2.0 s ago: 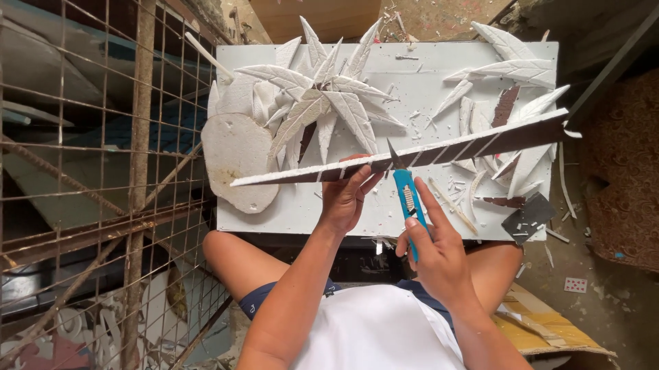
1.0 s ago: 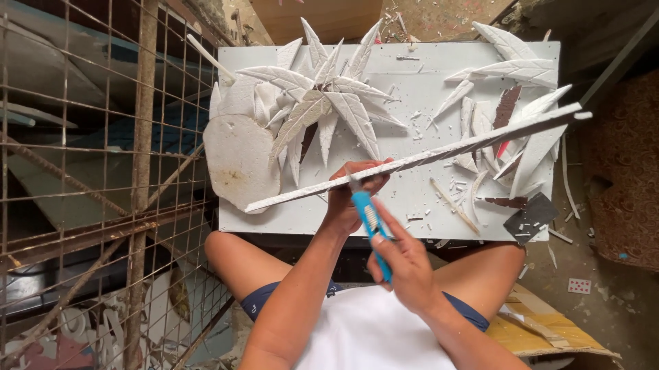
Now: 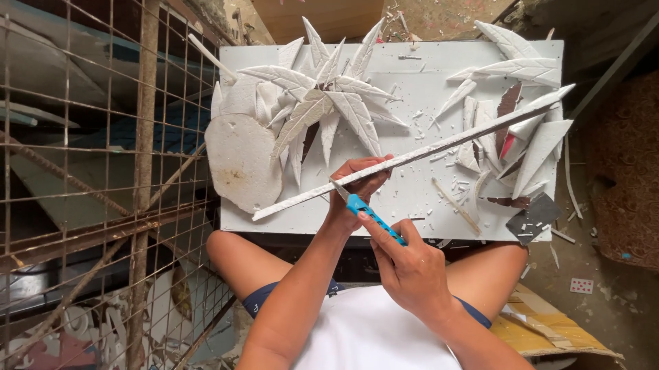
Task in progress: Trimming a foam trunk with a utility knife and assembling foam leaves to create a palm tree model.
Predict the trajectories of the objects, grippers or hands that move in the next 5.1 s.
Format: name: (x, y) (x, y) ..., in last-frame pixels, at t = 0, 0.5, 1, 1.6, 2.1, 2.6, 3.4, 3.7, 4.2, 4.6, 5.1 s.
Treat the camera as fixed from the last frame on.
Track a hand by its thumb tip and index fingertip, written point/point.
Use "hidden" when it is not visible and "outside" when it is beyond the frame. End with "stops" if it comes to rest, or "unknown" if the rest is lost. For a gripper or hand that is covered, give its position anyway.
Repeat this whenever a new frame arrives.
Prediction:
brown striped foam trunk: (422, 153) (418, 157) (416, 160) (410, 159) (409, 165) (409, 168) (414, 173) (434, 176) (430, 172) (413, 165) (416, 149)
blue utility knife: (367, 214) (375, 208) (389, 202) (394, 200) (402, 199) (514, 182) (546, 160) (586, 162) (581, 147) (595, 116) (406, 198)
left hand: (381, 179)/(376, 170) (379, 178)/(375, 169) (374, 181)/(370, 171) (365, 179)/(359, 171) (364, 183)/(359, 175) (339, 172)/(329, 154) (348, 150)/(330, 165) (299, 146)/(288, 155) (289, 162)/(301, 153) (364, 172)/(352, 160) (369, 166)/(363, 156)
right hand: (381, 241)/(365, 215) (390, 233)/(373, 209) (401, 229)/(388, 202) (408, 228)/(393, 202) (418, 229)/(401, 201) (504, 198)/(535, 160) (517, 170)/(553, 159) (548, 172)/(591, 164) (550, 161)/(580, 150) (577, 136)/(583, 127) (410, 221)/(409, 183)

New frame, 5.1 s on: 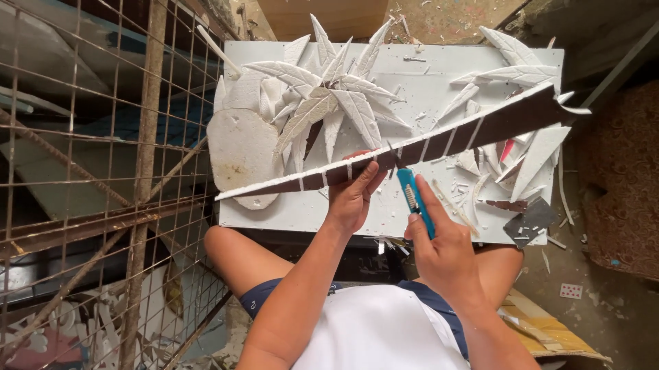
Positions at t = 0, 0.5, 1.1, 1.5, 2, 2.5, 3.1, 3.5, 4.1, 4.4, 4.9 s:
brown striped foam trunk: (422, 148) (419, 153) (419, 160) (431, 161) (424, 155) (416, 153) (427, 157) (438, 150) (409, 155) stops
blue utility knife: (412, 195) (404, 203) (405, 208) (412, 202) (396, 197) (397, 192) (440, 184) (468, 173) (427, 186) (408, 187) (401, 182)
left hand: (375, 163)/(369, 153) (377, 168)/(370, 154) (379, 176)/(375, 165) (383, 175)/(377, 165) (378, 171)/(372, 160) (379, 172)/(376, 161) (371, 161)/(368, 148) (357, 154)/(356, 144) (375, 160)/(368, 141) (378, 158)/(370, 146) (379, 160)/(372, 149)
right hand: (416, 218)/(416, 180) (414, 227)/(407, 187) (410, 225)/(408, 187) (417, 227)/(420, 184) (412, 237)/(403, 195) (412, 235)/(400, 192) (445, 204)/(444, 167) (462, 189)/(475, 154) (427, 209)/(428, 167) (421, 214)/(408, 176) (420, 219)/(400, 179)

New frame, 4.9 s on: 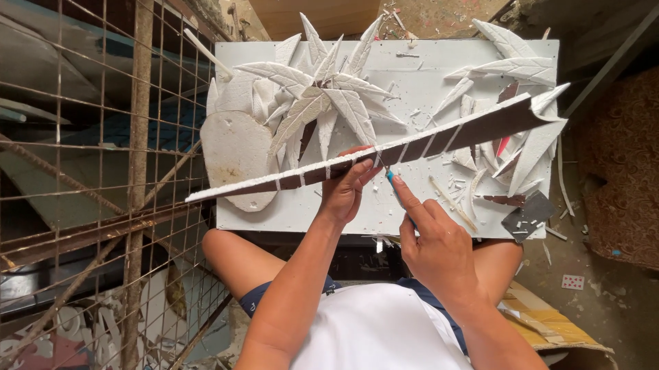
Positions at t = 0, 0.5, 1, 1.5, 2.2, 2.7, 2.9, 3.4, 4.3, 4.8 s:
brown striped foam trunk: (399, 151) (396, 153) (402, 154) (401, 157) (403, 157) (400, 166) (399, 171) (380, 169) (359, 158) (350, 164)
blue utility knife: (393, 182) (393, 179) (408, 199) (406, 196) (437, 185) (603, 191) (574, 194) (543, 205) (632, 215) (398, 196)
left hand: (372, 160)/(364, 148) (371, 167)/(365, 151) (370, 167)/(364, 152) (372, 171)/(368, 157) (371, 164)/(369, 150) (358, 162)/(363, 147) (362, 162)/(364, 151) (357, 153)/(361, 147) (357, 156)/(361, 156) (378, 165)/(376, 156)
right hand: (414, 219)/(392, 179) (413, 218)/(392, 176) (415, 225)/(410, 183) (415, 218)/(406, 178) (432, 203)/(440, 165) (578, 190)/(599, 192) (549, 189)/(576, 186) (518, 200)/(546, 195) (601, 221)/(658, 211) (408, 219)/(397, 191)

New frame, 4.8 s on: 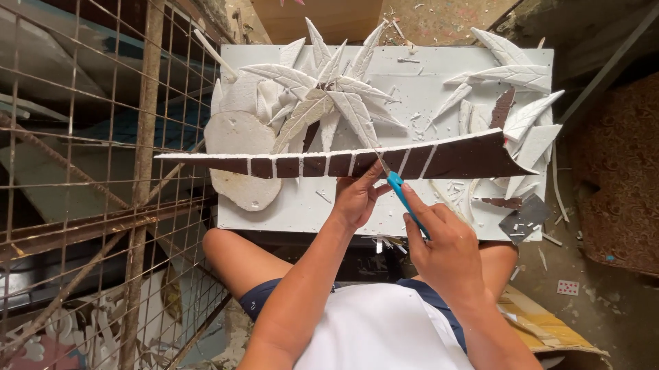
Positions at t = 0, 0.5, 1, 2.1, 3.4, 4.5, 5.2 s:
brown striped foam trunk: (353, 163) (339, 169) (336, 167) (339, 173) (336, 173) (338, 171) (339, 169)
blue utility knife: (402, 193) (402, 181) (427, 179) (410, 196) (413, 201) (410, 196) (400, 186)
right hand: (412, 216)/(401, 188) (415, 209)/(405, 181) (436, 198)/(435, 162) (419, 210)/(412, 180) (421, 223)/(415, 190) (419, 212)/(412, 180) (420, 228)/(408, 186)

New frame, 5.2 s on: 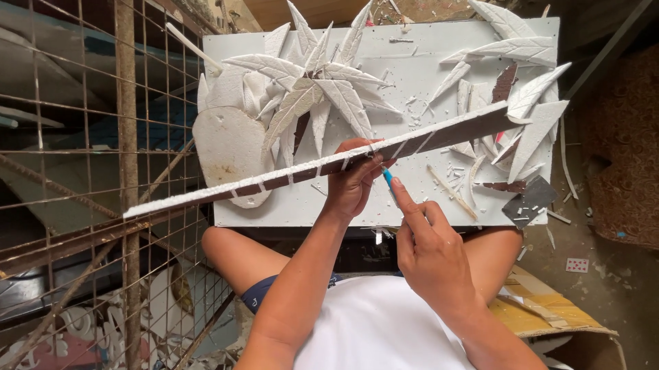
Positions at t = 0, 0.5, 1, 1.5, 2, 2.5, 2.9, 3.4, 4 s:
brown striped foam trunk: (327, 164) (326, 165) (326, 164) (326, 167) (320, 165) (331, 149) (341, 150) (335, 157) (331, 161)
blue utility knife: (390, 181) (390, 183) (397, 185) (397, 181) (428, 167) (423, 127) (560, 158) (531, 172) (405, 197)
left hand: (379, 159)/(368, 149) (378, 158)/(366, 147) (374, 159)/(366, 152) (377, 161)/(370, 150) (378, 160)/(370, 145) (386, 173)/(381, 158) (374, 162)/(352, 191) (386, 168)/(385, 166) (383, 165)/(382, 152)
right hand: (413, 224)/(398, 181) (413, 229)/(397, 184) (416, 223)/(394, 180) (418, 219)/(391, 178) (430, 189)/(432, 143) (406, 148)/(408, 145) (526, 168)/(542, 182) (507, 177)/(527, 178) (412, 223)/(407, 183)

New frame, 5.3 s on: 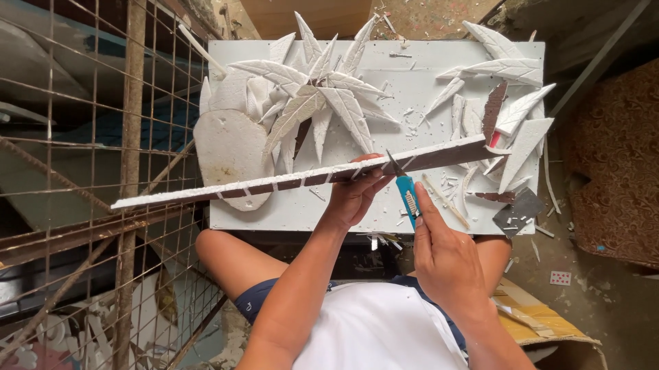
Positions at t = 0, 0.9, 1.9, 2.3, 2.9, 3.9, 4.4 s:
brown striped foam trunk: (325, 176) (322, 178) (343, 148) (320, 173) (311, 171) (305, 178) (305, 177)
blue utility knife: (409, 198) (412, 200) (485, 180) (447, 188) (407, 190) (406, 184) (416, 193)
left hand: (379, 174)/(378, 159) (382, 178)/(379, 160) (390, 170)/(380, 154) (397, 170)/(386, 157) (379, 173)/(366, 173) (376, 172)/(374, 154) (376, 172)/(379, 154)
right hand: (423, 225)/(420, 182) (427, 213)/(411, 184) (473, 201)/(492, 163) (446, 205)/(448, 171) (418, 223)/(415, 184) (415, 218)/(408, 179) (427, 216)/(425, 177)

